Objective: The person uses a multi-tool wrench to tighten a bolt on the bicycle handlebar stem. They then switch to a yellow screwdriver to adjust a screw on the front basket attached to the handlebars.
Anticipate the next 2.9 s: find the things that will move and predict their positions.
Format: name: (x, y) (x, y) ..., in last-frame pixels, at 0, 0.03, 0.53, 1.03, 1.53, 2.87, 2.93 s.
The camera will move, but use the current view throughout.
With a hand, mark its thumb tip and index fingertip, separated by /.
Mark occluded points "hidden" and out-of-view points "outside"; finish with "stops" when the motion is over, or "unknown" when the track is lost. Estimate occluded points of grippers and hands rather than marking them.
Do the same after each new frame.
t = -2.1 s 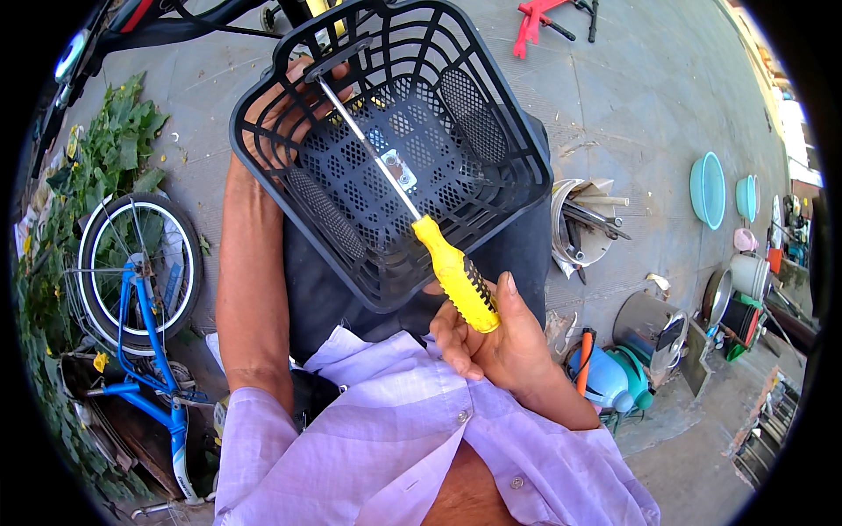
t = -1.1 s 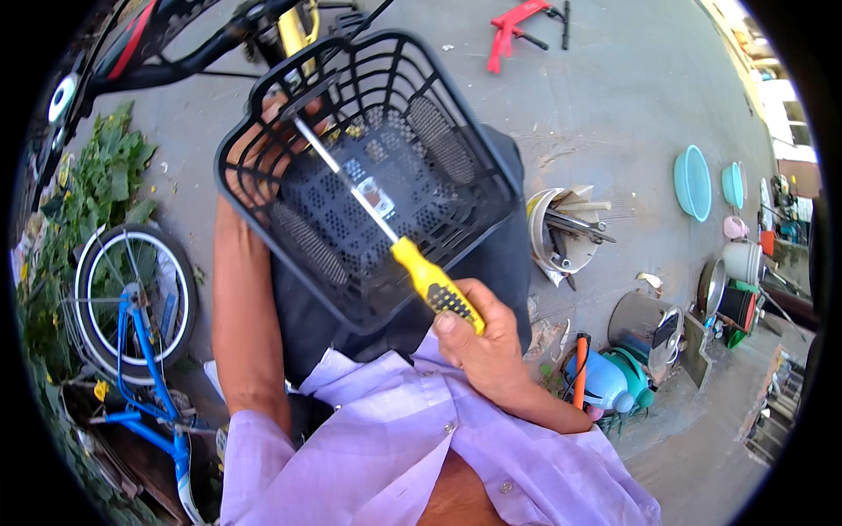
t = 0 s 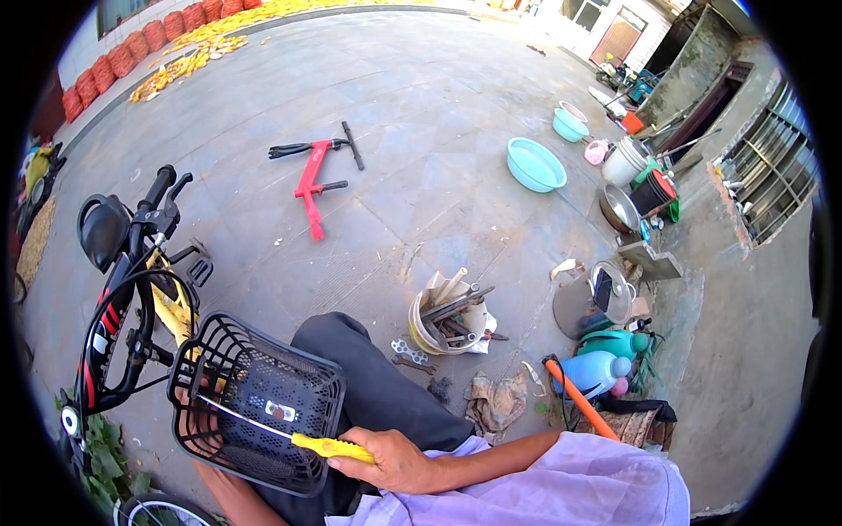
right hand: (334, 461)/(340, 448) (334, 461)/(340, 448) (334, 463)/(340, 442) (336, 456)/(338, 446) (343, 460)/(345, 447) (361, 453)/(358, 442) (363, 455)/(361, 441)

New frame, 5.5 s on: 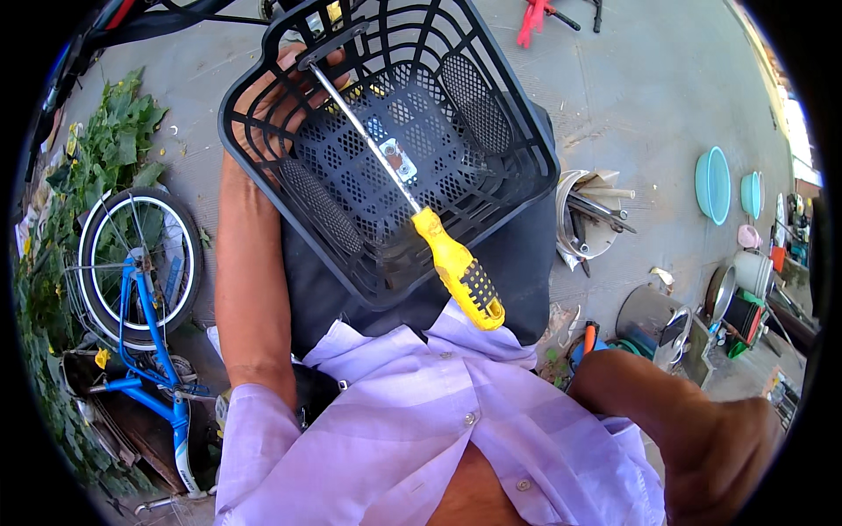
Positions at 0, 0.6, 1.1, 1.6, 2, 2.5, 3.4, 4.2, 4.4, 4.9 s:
yellow-handled screwdriver: (425, 221) (422, 224) (433, 217) (429, 219) (441, 219) (446, 216) (435, 219) (429, 221) stops

